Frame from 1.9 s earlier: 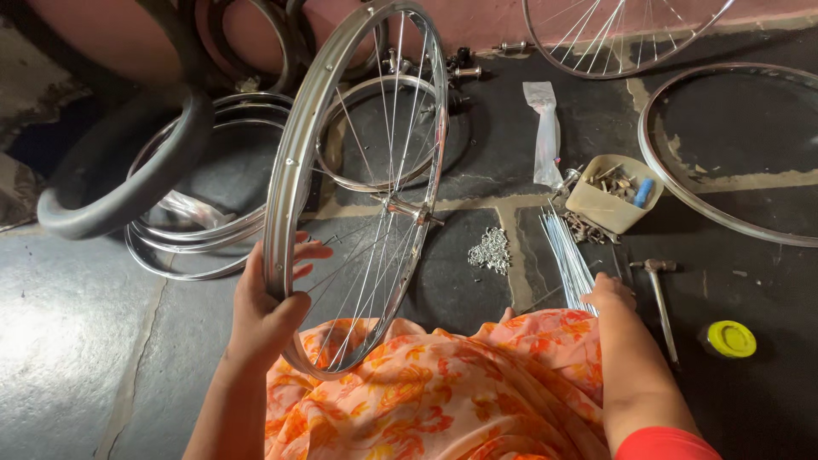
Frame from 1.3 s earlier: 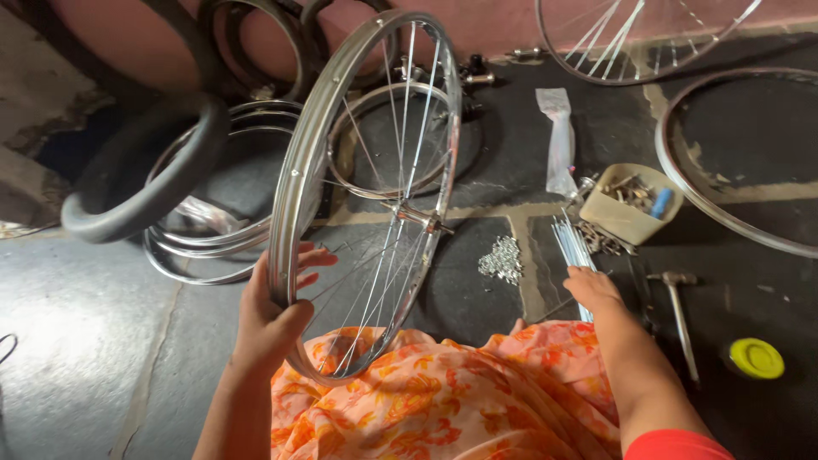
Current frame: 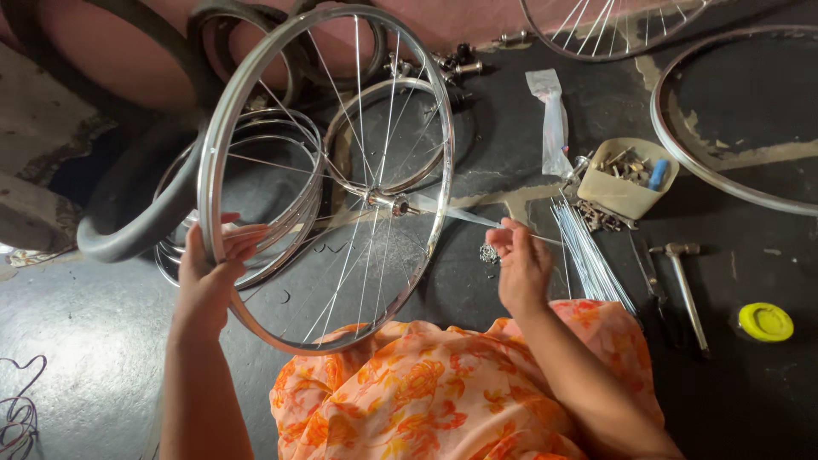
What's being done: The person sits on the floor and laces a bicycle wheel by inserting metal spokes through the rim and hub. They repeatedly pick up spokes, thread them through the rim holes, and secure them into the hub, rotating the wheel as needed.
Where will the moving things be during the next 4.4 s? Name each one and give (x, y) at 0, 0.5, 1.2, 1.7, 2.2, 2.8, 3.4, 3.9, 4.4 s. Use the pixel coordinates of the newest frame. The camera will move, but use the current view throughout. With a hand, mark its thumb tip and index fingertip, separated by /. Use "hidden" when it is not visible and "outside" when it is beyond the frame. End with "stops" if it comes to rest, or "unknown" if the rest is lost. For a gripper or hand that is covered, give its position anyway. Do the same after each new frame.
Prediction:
partly laced silver bicycle wheel: (348, 187) (350, 192) (347, 194) (360, 197) (370, 193) (390, 195) (398, 197) (385, 195) (377, 197)
thin metal spoke: (486, 222) (485, 220) (477, 219) (419, 209) (397, 208) (367, 209) (339, 206) (332, 167) (349, 163)
left hand: (242, 268)/(233, 214) (250, 271)/(239, 222) (250, 275)/(239, 227) (265, 278)/(257, 231) (283, 286)/(276, 235) (349, 212)/(357, 210) (294, 188)/(298, 185) (326, 146)/(307, 148) (326, 125)/(338, 119)
right hand: (519, 232)/(502, 226) (512, 224)/(497, 219) (509, 225)/(495, 221) (490, 211)/(480, 211) (483, 199)/(475, 201) (437, 194)/(447, 186) (439, 205)/(447, 191) (428, 206)/(429, 198) (420, 205)/(423, 199)

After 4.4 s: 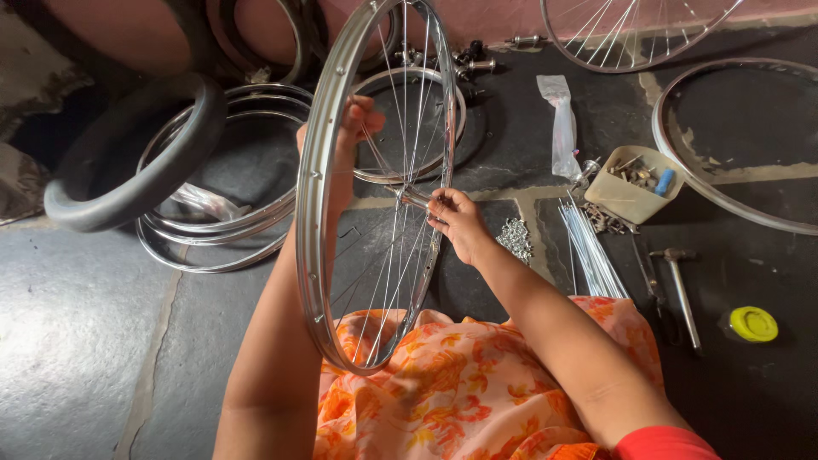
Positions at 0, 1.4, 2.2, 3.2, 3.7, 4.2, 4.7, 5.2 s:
partly laced silver bicycle wheel: (387, 189) (387, 177) (397, 176) (371, 175) (380, 171) (431, 170) (442, 182) (443, 183)
left hand: (359, 108)/(368, 103) (329, 248)/(334, 181) (372, 220)/(378, 185) (306, 288)/(311, 239) (340, 275)/(342, 244) (520, 219)/(510, 194) (512, 268)/(514, 259) (507, 259)/(509, 251)
right hand: (432, 201)/(433, 194) (424, 190)/(419, 182) (431, 191)/(422, 179) (484, 274)/(488, 277) (486, 257)/(483, 259) (494, 311)/(491, 310) (535, 346)/(523, 341) (547, 337)/(547, 338)

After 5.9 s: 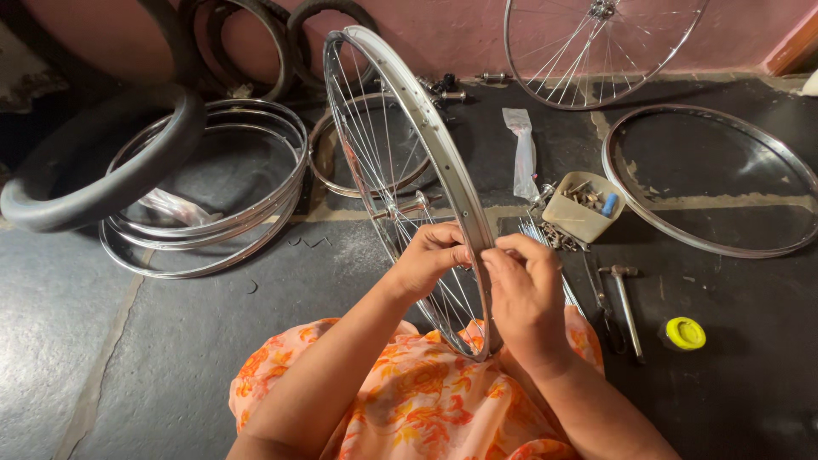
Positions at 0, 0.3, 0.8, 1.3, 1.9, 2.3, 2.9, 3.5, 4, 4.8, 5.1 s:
left hand: (470, 254)/(475, 254) (470, 252)/(474, 253) (468, 254)/(473, 247) (467, 253)/(478, 248) (475, 254)/(486, 263) (464, 258)/(479, 253) (462, 249)/(464, 247) (479, 258)/(479, 252) (484, 256)/(481, 255) (468, 249)/(474, 249) (480, 264)/(477, 236)
right hand: (489, 260)/(488, 247) (491, 262)/(488, 247) (480, 273)/(476, 261) (492, 279)/(481, 257) (511, 319)/(514, 284) (492, 335)/(504, 297) (485, 270)/(479, 254) (495, 260)/(485, 248) (499, 259)/(500, 259) (506, 287)/(514, 245) (490, 315)/(485, 282)

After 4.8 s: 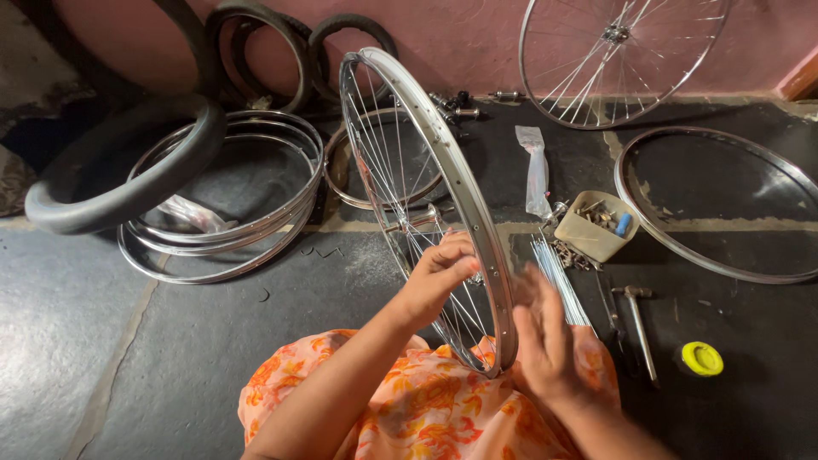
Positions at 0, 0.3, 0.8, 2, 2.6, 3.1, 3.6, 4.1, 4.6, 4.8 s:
partly laced silver bicycle wheel: (424, 215) (425, 215) (424, 215) (401, 204) (368, 197) (376, 197) (368, 185) stops
thin metal spoke: hidden hidden hidden hidden (529, 267) (523, 276) (477, 254) (471, 250) (416, 223) (384, 214)
left hand: (482, 267)/(488, 266) (494, 282)/(492, 254) (488, 271)/(495, 260) (348, 305)/(331, 274) (275, 302)/(262, 276) (289, 217)/(270, 180) (259, 173)/(269, 145) (261, 177)/(269, 149) (261, 184)/(269, 155) (268, 190)/(271, 162)
right hand: (519, 307)/(529, 264) (502, 334)/(497, 300) (502, 337)/(494, 309) (537, 313)/(547, 306) (540, 284)/(540, 272) (526, 280)/(521, 273) (500, 260)/(490, 256) (496, 258)/(488, 254) (478, 244)/(469, 240) (456, 232)/(446, 228)

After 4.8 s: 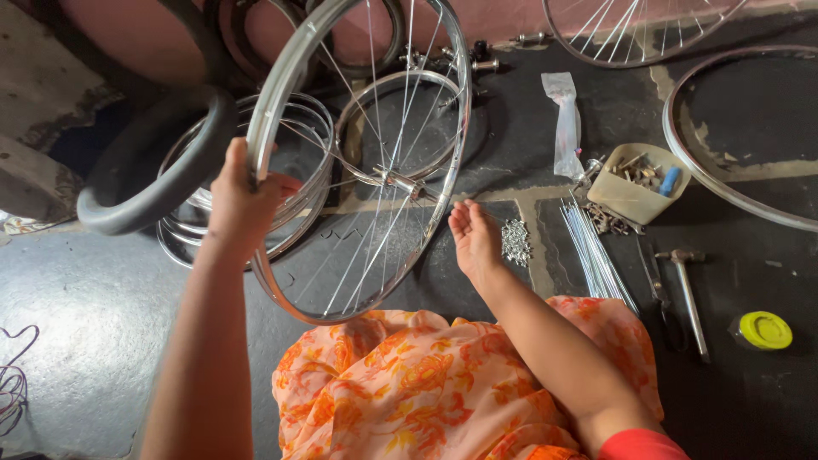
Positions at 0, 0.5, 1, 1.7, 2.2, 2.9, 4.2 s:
partly laced silver bicycle wheel: (373, 164) (385, 176) (378, 195) (356, 201) (363, 199) (357, 201) (365, 193)
thin metal spoke: (399, 188) (363, 180) (350, 175) (325, 165) (338, 164) (333, 162) hidden
left hand: (270, 180)/(269, 151) (317, 223)/(307, 192) (368, 186)/(375, 180) (286, 133)/(283, 144) (294, 109)/(312, 107) (294, 136)/(302, 126) (347, 295)/(352, 254)
right hand: (476, 200)/(466, 196) (424, 179)/(431, 177) (412, 196)/(421, 183) (397, 204)/(406, 187) (400, 205)/(410, 190) (394, 204)/(403, 189) (423, 208)/(408, 191)

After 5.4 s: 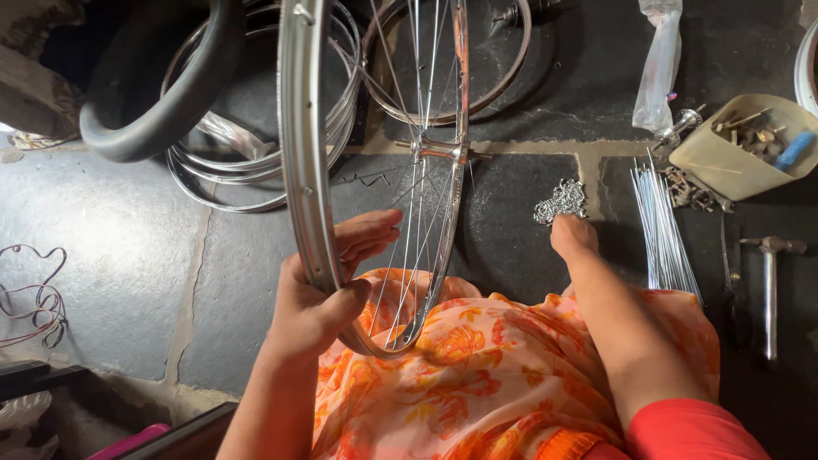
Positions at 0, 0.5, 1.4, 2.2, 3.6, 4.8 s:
partly laced silver bicycle wheel: (389, 146) (431, 139) (481, 140) (481, 149) (477, 152) (474, 157)
small silver spoke nipple: hidden (549, 237) hidden (595, 259) (580, 259) (574, 245)
left hand: (364, 289)/(379, 228) (437, 229)/(452, 196) (565, 253)/(567, 242) (557, 247)/(566, 235) (564, 240)/(575, 228) (550, 231)/(555, 226)
right hand: (560, 226)/(559, 228) (548, 237)/(547, 232) (542, 332)/(543, 325) (593, 272)/(598, 265) (599, 279)/(585, 264) (581, 268)/(574, 258)

